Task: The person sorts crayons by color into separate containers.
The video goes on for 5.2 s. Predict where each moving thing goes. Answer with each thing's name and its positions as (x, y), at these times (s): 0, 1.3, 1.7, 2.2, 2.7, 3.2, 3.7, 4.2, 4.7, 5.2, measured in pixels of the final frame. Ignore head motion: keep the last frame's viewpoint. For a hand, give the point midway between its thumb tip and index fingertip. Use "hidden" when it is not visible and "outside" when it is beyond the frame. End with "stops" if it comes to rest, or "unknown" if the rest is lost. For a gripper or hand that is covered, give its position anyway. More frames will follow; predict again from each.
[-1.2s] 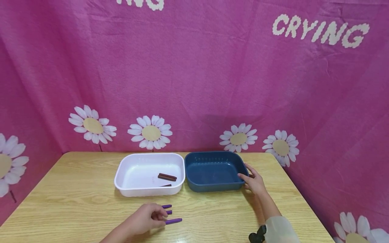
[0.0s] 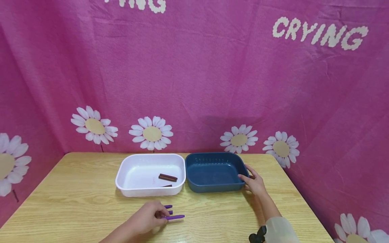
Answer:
purple crayon: (174, 217) (189, 185) (196, 180) (201, 174) (207, 174) (208, 174) (206, 177) (204, 180) (202, 182) (202, 182)
left hand: (172, 216) (186, 185) (193, 180) (199, 175) (204, 174) (206, 175) (210, 178) (209, 176) (206, 174) (198, 175)

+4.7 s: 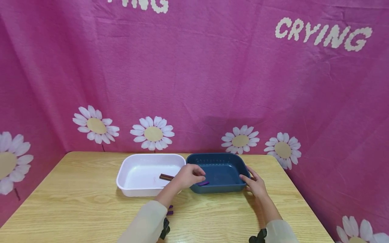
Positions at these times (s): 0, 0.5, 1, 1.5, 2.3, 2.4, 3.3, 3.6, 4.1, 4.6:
purple crayon: (170, 213) (170, 213) (170, 213) (170, 213) (170, 213) (170, 213) (162, 213) (161, 215) (168, 208) (176, 196)
left hand: (207, 175) (199, 175) (193, 179) (180, 186) (162, 205) (162, 208) (161, 212) (161, 212) (167, 207) (174, 196)

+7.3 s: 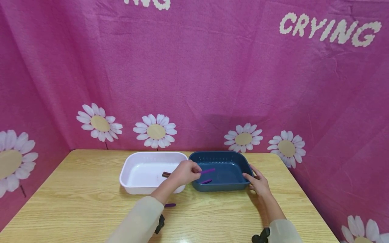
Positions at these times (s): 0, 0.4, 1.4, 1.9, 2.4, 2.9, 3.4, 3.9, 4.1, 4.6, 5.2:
purple crayon: (207, 171) (207, 170) (212, 180) stops
left hand: (203, 172) (204, 171) (213, 173) (212, 171) (210, 170) (206, 172) (201, 174) (193, 180) (189, 185) (179, 193) (166, 198)

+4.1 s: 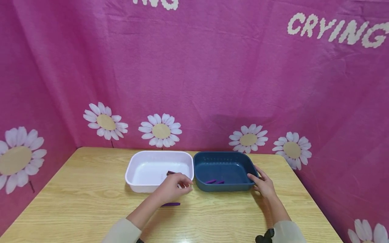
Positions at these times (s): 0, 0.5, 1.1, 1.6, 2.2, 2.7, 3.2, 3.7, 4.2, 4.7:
purple crayon: (170, 205) (170, 205) (170, 205) (170, 205) (174, 204) (174, 206) (181, 202) (187, 198) (192, 192) (199, 185)
left hand: (194, 184) (184, 193) (171, 197) (168, 199) (169, 203) (170, 204) (176, 201) (181, 196) (187, 190) (193, 184)

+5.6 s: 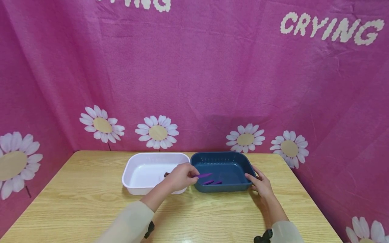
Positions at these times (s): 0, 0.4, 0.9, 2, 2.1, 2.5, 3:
purple crayon: (203, 175) (209, 172) (211, 171) (215, 173) (216, 173) (216, 179) (214, 181)
left hand: (201, 175) (206, 172) (209, 171) (212, 173) stops

